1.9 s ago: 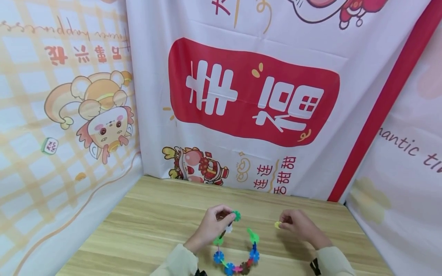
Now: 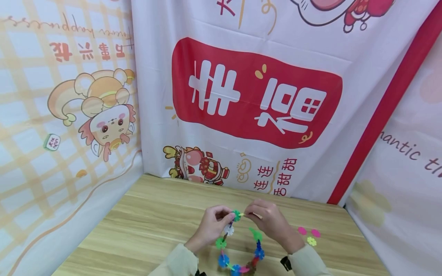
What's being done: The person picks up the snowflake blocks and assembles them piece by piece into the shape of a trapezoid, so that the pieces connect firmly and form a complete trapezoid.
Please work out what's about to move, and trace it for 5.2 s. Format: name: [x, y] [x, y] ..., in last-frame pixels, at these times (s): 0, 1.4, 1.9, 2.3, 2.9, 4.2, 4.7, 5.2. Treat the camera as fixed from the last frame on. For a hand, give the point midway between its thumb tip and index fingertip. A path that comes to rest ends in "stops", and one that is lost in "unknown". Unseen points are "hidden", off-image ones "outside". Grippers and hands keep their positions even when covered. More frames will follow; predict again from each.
pink snowflake block: [303, 231] [303, 231] [302, 230] [285, 219] [257, 213] [244, 218] [242, 216] [240, 215]
right hand: [241, 214] [294, 224] [298, 231] [281, 220] [253, 213] [239, 217] [270, 210] [304, 232]

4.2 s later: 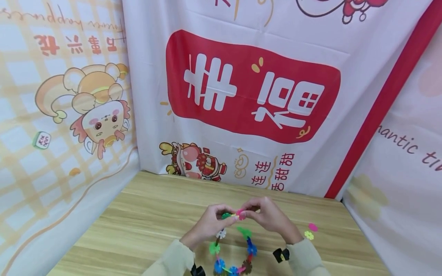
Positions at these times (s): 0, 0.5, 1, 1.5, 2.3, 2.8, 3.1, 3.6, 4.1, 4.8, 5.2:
pink snowflake block: [240, 215] [238, 212] [237, 212] [236, 213] [233, 213] [232, 214] [232, 214] [231, 214] [231, 216] [230, 211] [229, 212]
yellow snowflake block: [309, 235] [309, 235] [309, 235] [308, 237] [304, 236] [265, 221] [248, 216] [240, 215] [237, 217] stops
right hand: [236, 213] [267, 206] [301, 227] [303, 233] [300, 238] [262, 222] [245, 218] [237, 218] [235, 218] [269, 212] [308, 222]

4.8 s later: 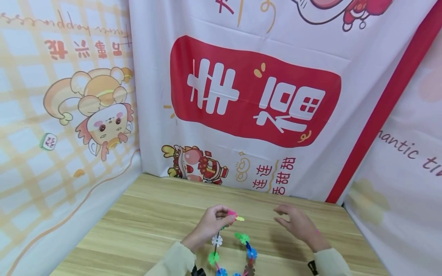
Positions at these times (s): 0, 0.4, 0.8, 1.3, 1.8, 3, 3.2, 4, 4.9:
multicolored snowflake block chain: [233, 249] [233, 249] [230, 250] [233, 246] [238, 245] [239, 246] [237, 245] [235, 243] [242, 236]
pink snowflake block: [231, 214] [231, 215] [228, 215] [226, 211] [228, 214] [227, 215] [226, 214] [225, 214] [221, 212]
yellow snowflake block: [240, 219] [237, 218] [234, 218] [233, 213] [237, 215] [234, 216] [235, 214] [232, 214] [230, 212]
pink snowflake block: [315, 231] [315, 231] [313, 231] [301, 233] [265, 216] [242, 216] [242, 215] [240, 214] [236, 210]
right hand: [271, 215] [309, 226] [307, 229] [297, 232] [262, 217] [239, 218] [240, 216] [232, 228] [246, 215]

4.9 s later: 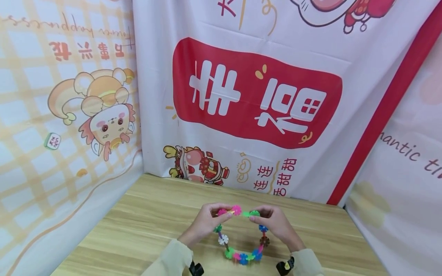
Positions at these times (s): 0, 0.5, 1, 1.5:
pink snowflake block: [237, 210] [239, 211] [240, 214] [241, 218]

